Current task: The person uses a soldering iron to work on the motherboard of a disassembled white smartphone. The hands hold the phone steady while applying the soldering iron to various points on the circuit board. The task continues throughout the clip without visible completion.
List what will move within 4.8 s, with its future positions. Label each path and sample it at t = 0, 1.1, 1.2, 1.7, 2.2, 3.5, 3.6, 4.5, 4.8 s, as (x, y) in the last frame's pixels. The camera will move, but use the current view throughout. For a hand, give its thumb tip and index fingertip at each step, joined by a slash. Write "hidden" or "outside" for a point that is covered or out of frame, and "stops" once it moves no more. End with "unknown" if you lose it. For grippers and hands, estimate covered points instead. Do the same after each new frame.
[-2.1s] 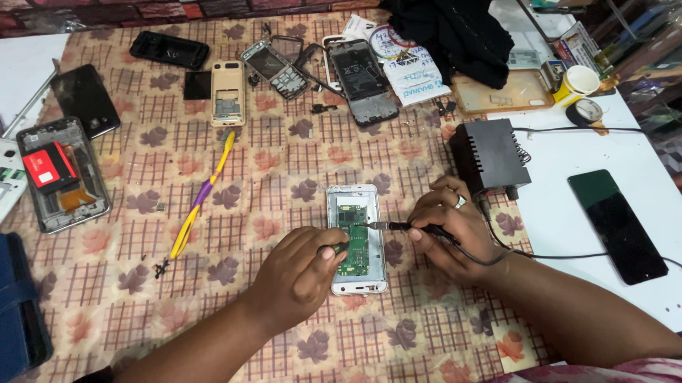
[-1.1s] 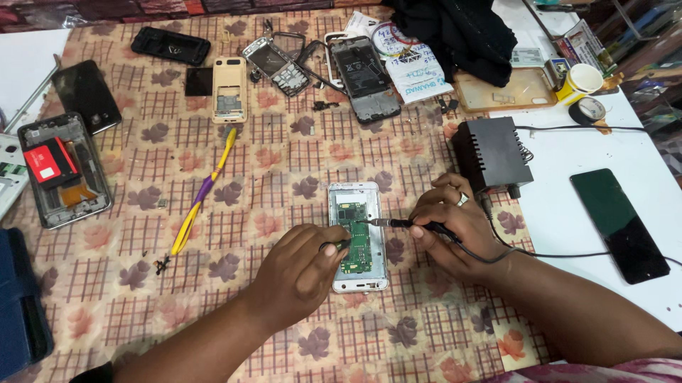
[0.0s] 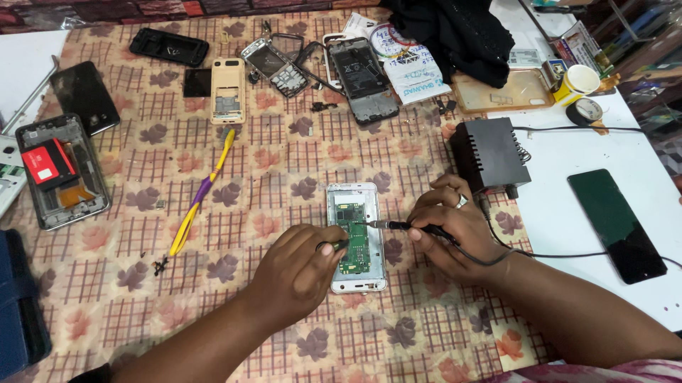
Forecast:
left hand: (342, 250)/(332, 245) (342, 251)/(335, 243) (341, 250)/(334, 244) (343, 251)/(336, 245) (341, 252)/(336, 244) (342, 251)/(335, 244) (342, 251)/(335, 244) (340, 245)/(322, 238) (340, 246)/(319, 240)

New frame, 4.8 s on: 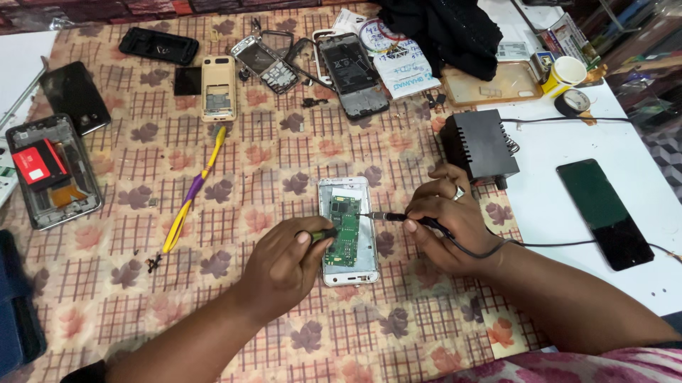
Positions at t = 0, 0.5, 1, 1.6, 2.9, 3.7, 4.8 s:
black soldering iron: (401, 217) (400, 220) (395, 227) stops
right hand: (408, 221)/(414, 213) (406, 225)/(412, 216) (399, 235)/(406, 226) (400, 236)/(404, 227) (400, 237)/(403, 227) stops

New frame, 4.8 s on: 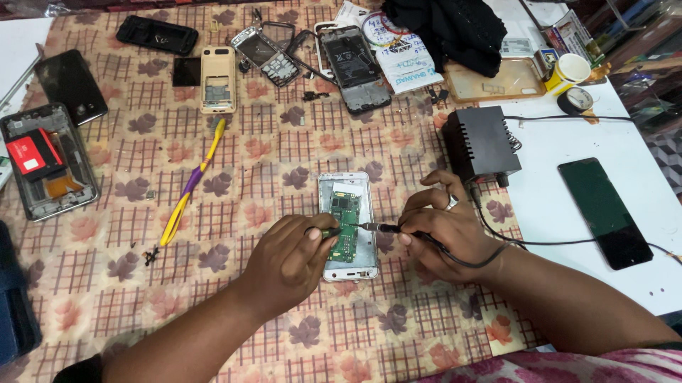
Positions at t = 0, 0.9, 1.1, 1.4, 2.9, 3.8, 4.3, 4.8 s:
black soldering iron: (394, 229) (394, 230) (393, 229) (394, 228) (407, 213) (403, 222) (405, 213) (402, 207)
green-handled screwdriver: (326, 233) (326, 233) (326, 232) (326, 233) (331, 236) (357, 238) (327, 199) (321, 199)
left hand: (335, 240)/(318, 230) (334, 239)/(317, 232) (334, 240)/(317, 232) (334, 240)/(317, 233) (338, 239)/(325, 237) (345, 247)/(367, 247) (331, 218)/(318, 173) (329, 218)/(305, 177)
right hand: (407, 236)/(406, 227) (404, 236)/(404, 228) (403, 236)/(405, 228) (403, 236)/(405, 227) (412, 213)/(419, 210) (406, 225)/(411, 222) (406, 215)/(412, 215) (406, 213)/(414, 202)

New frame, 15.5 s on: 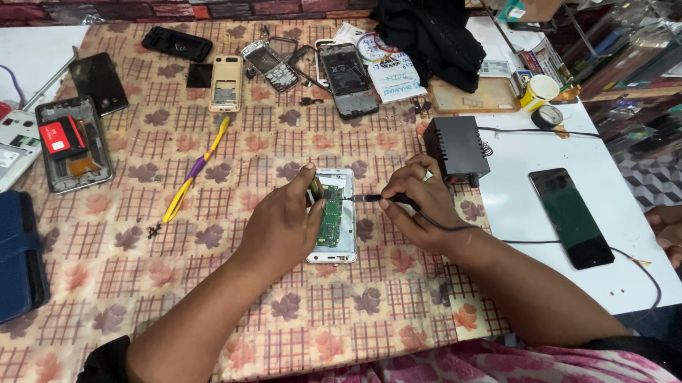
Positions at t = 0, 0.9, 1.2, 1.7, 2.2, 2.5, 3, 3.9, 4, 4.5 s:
black soldering iron: (380, 198) (380, 199) (380, 198) (382, 196) (380, 196) (380, 196) (380, 198) (379, 203) (378, 205) (373, 211)
right hand: (384, 203)/(388, 198) (382, 204)/(386, 200) (383, 203)/(387, 200) (384, 201)/(389, 198) (384, 201)/(387, 197) (383, 202)/(387, 199) (382, 203)/(386, 199) (380, 209)/(385, 204) (382, 212)/(385, 207) (379, 223)/(380, 214)

